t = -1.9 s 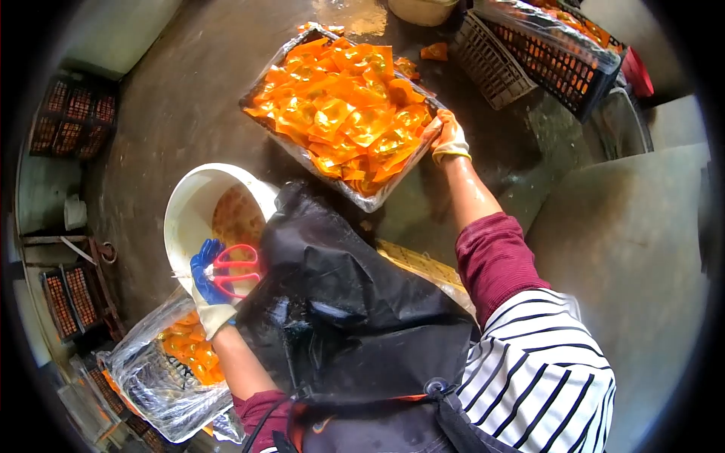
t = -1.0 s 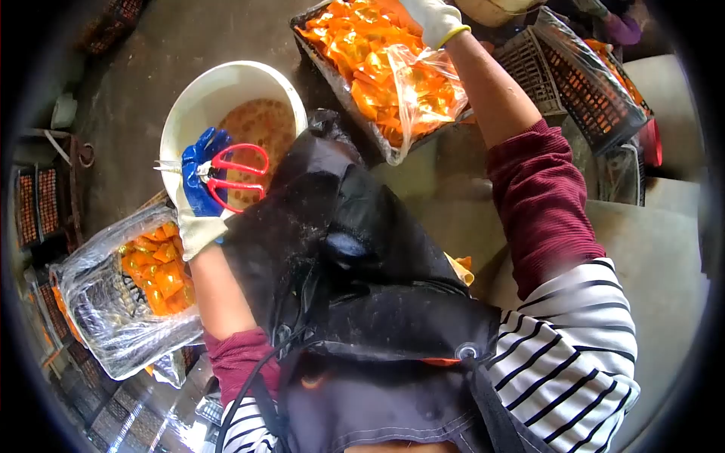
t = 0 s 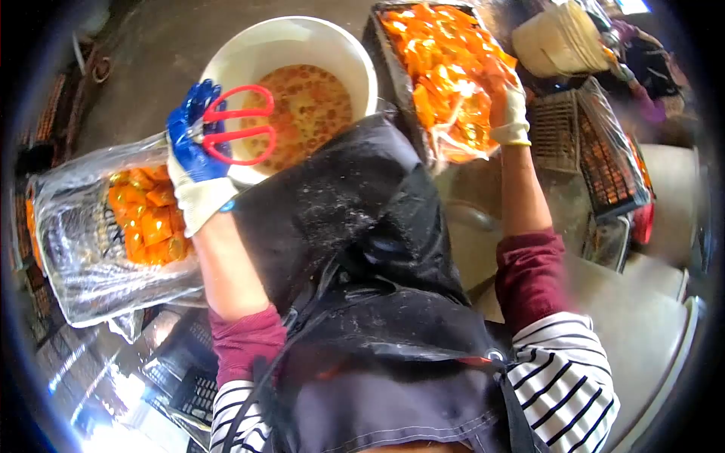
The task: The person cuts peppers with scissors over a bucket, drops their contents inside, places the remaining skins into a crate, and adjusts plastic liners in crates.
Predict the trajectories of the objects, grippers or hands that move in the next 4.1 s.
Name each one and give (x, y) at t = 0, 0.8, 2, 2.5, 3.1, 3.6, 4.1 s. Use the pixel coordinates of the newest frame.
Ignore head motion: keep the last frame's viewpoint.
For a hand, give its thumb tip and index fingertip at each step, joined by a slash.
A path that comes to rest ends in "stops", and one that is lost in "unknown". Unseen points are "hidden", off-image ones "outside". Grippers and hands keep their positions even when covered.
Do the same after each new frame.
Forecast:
red-handled scissors: (225, 127) (237, 126) (232, 110) (229, 102) (252, 107) (252, 104) (250, 111)
clear plastic crate liner: (462, 122) (467, 114) (442, 82) (433, 89) (424, 80) (419, 77) (450, 73)
left hand: (177, 112)/(196, 91) (190, 102)/(215, 82) (178, 92)/(208, 70) (181, 93)/(199, 72) (202, 78)/(223, 72) stops
right hand: (484, 74)/(481, 65) (474, 120)/(474, 119) (454, 24)/(454, 23) (379, 24)/(385, 18) (380, 8)/(374, 5) outside (489, 54)/(487, 48)

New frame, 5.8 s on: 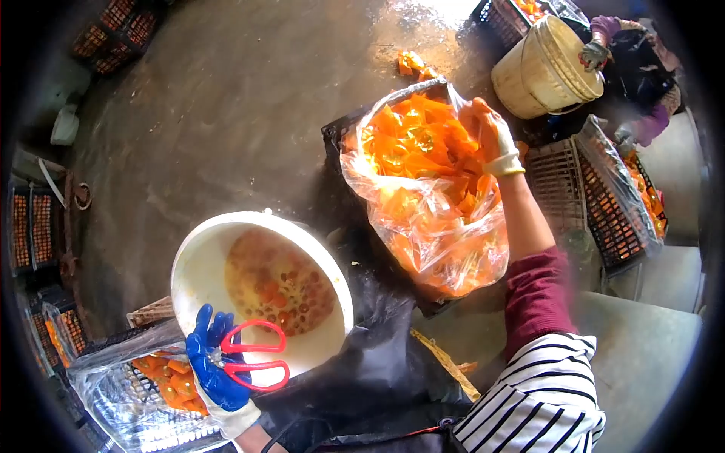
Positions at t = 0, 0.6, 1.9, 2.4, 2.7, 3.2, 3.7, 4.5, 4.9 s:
red-handled scissors: (241, 357) (242, 355) (245, 354) (239, 353) (240, 356) (241, 364) (141, 349) (151, 401) outside
black crate full of orange skins: (417, 190) (417, 190) (417, 190) (417, 190) (417, 190) (417, 190) (429, 193) (208, 40) (208, 40)
clear plastic crate liner: (431, 215) (418, 215) (424, 205) (417, 214) (426, 206) (193, 23) stops
left hand: (189, 340)/(201, 311) (192, 337)/(203, 313) (195, 334)/(205, 312) (193, 337)/(203, 313) (195, 342)/(203, 316) (191, 347)/(193, 316) (104, 338)/(112, 319) (114, 403)/(121, 377) outside/(132, 446)
right hand: (477, 103)/(473, 115) (450, 85)/(451, 89) (418, 188)/(409, 174) (389, 104)/(384, 100) (427, 119)/(424, 112) (527, 259)/(511, 255) (508, 249)/(493, 239) (232, 125)/(224, 123) (328, 275)/(303, 225)

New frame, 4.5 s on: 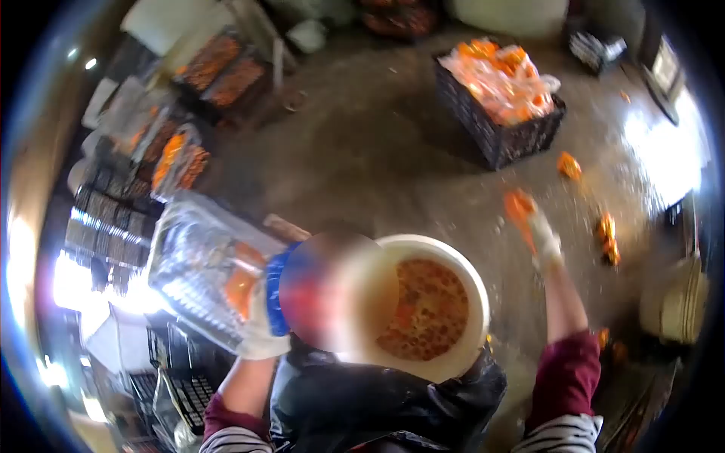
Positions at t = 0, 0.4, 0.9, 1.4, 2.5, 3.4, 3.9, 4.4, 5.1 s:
red-handled scissors: (312, 297) (313, 378) (237, 328) (237, 334) (381, 371) hidden hidden hidden hidden
plastic-lined crate with orange sheet: hidden (190, 289) (190, 289) (190, 289) (190, 289) (198, 278) (212, 294) (209, 292) (176, 288)
left hand: (272, 266)/(299, 259) (261, 340)/(294, 318) (245, 335)/(277, 327) (242, 322)/(254, 322) (195, 372)/(184, 366) (219, 289)/(218, 289) (220, 335)/(223, 331) (236, 319)/(238, 317) (201, 317)/(199, 316)
right hand: (520, 203)/(510, 191) (542, 332)/(542, 302) (291, 403)/(283, 369) (272, 375)/(254, 343) (356, 360)/(356, 328) (537, 369)/(541, 371) (541, 370)/(540, 378) (558, 380)/(549, 395) (560, 384)/(545, 399)

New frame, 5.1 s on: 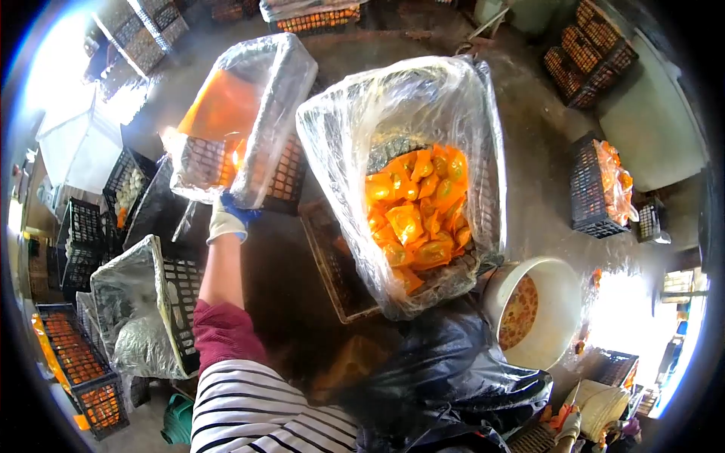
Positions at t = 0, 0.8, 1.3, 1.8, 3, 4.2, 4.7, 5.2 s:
red-handled scissors: hidden (587, 392) (628, 406) outside (490, 422) outside outside outside
plastic-lined crate with orange sheet: (242, 130) outside (676, 242) (591, 425) (545, 403) stops
left hand: (251, 191)/(243, 186) (197, 73)/(196, 41) (610, 295)/(622, 266) (589, 407)/(589, 398) (556, 317)/(555, 304) (423, 282)/(421, 265) (413, 243)/(423, 221) (400, 242)/(400, 227)
right hand: (570, 404)/(560, 411) (599, 384)/(600, 378) (641, 405)/(646, 389) outside/(566, 446) (506, 415)/(504, 406) outside outside (536, 450)/(531, 451)

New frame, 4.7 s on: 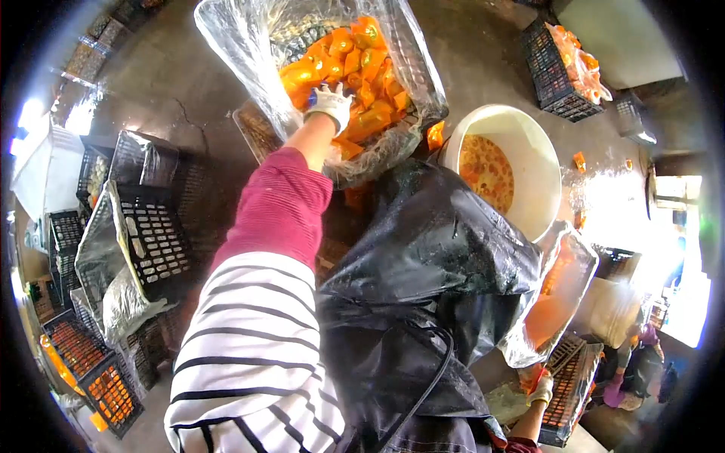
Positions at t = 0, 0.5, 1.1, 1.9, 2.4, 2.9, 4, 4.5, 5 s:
red-handled scissors: (535, 377) (549, 363) (553, 313) (537, 189) (542, 200) (522, 192) (523, 194) (523, 195) (530, 194)
orange pepper piece: hidden hidden (365, 72) (523, 147) (530, 131) (532, 137) (521, 136) (526, 152) (533, 161)
left hand: (342, 112)/(350, 90) (329, 116)/(327, 102) (345, 55)/(362, 57) (531, 137)/(530, 132) (520, 122)/(520, 122) (526, 125)/(516, 126) (511, 127)/(501, 127) (518, 138)/(502, 137) (532, 141)/(529, 136)
right hand: (541, 364)/(535, 369) (554, 355)/(548, 357) (558, 326)/(551, 326) (533, 188)/(525, 171) (537, 186)/(536, 178) (515, 186)/(514, 176) (519, 182)/(515, 180) (518, 185)/(516, 181) (524, 184)/(520, 178)

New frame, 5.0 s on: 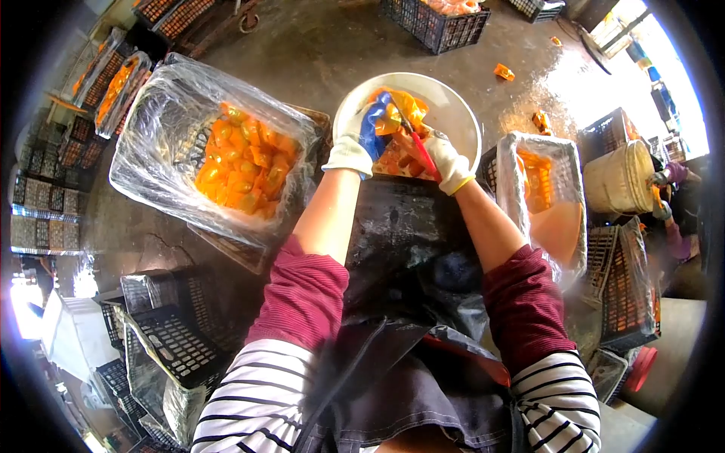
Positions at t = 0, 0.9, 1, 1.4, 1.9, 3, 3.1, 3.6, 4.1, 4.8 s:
red-handled scissors: (416, 140) (420, 145) (429, 137) (491, 137) (456, 131) (419, 145) (413, 168) (409, 143) (412, 152) (402, 176)
orange pepper piece: (400, 111) (399, 101) (410, 94) hidden hidden hidden hidden hidden hidden hidden
orange pepper piece: hidden hidden hidden hidden hidden (459, 78) (542, 123) hidden hidden (562, 225)
left hand: (380, 97)/(383, 94) (371, 104)/(371, 100) (341, 104)/(347, 100) (235, 180)/(237, 175) (289, 172)/(280, 167) (447, 54)/(458, 62) (515, 90)/(515, 93) (241, 152)/(251, 148) (261, 194)/(252, 193) (406, 124)/(414, 120)
right hand: (397, 138)/(400, 135) (425, 128)/(427, 124) (435, 120)/(432, 117) (511, 117)/(479, 106) (460, 105)/(439, 106) (413, 139)/(408, 140) (412, 141)/(407, 140) (414, 149)/(416, 150) (404, 139)/(401, 149) (418, 155)/(416, 137)

